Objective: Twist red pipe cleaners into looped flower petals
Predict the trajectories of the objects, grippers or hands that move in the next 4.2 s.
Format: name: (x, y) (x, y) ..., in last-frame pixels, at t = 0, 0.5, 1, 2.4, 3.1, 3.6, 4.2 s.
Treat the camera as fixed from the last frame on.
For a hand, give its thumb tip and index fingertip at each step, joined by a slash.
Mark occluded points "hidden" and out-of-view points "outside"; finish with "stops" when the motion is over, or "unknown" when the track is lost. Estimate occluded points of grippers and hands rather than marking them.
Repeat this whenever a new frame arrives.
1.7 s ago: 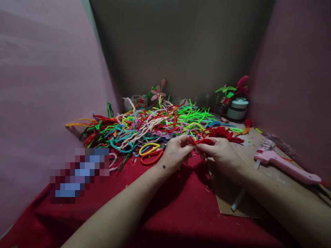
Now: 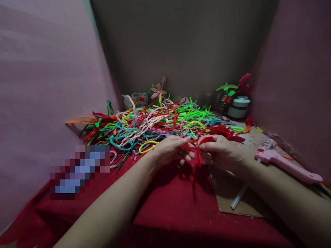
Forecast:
red pipe cleaner petal: (199, 146) (203, 144) (204, 140) (215, 129) hidden hidden hidden
left hand: (190, 138)/(194, 151) (200, 150)/(201, 160) (199, 143)/(203, 155) (212, 134)/(206, 140) (203, 131)/(204, 131) (198, 152)/(203, 139) (195, 159)/(203, 146)
right hand: (200, 148)/(205, 153) (201, 148)/(199, 148) (203, 146)/(209, 152) (199, 160)/(190, 162) (194, 161)/(193, 168) (210, 136)/(206, 140) (202, 144)/(200, 134)

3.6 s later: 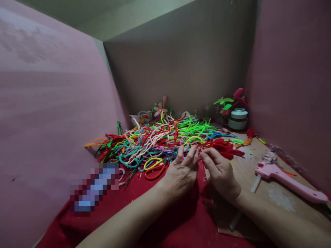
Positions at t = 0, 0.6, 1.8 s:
left hand: (195, 170)/(201, 156) (194, 177)/(202, 163) (195, 177)/(204, 163)
right hand: (203, 155)/(201, 158) (197, 163)/(195, 153) (201, 158)/(194, 162)

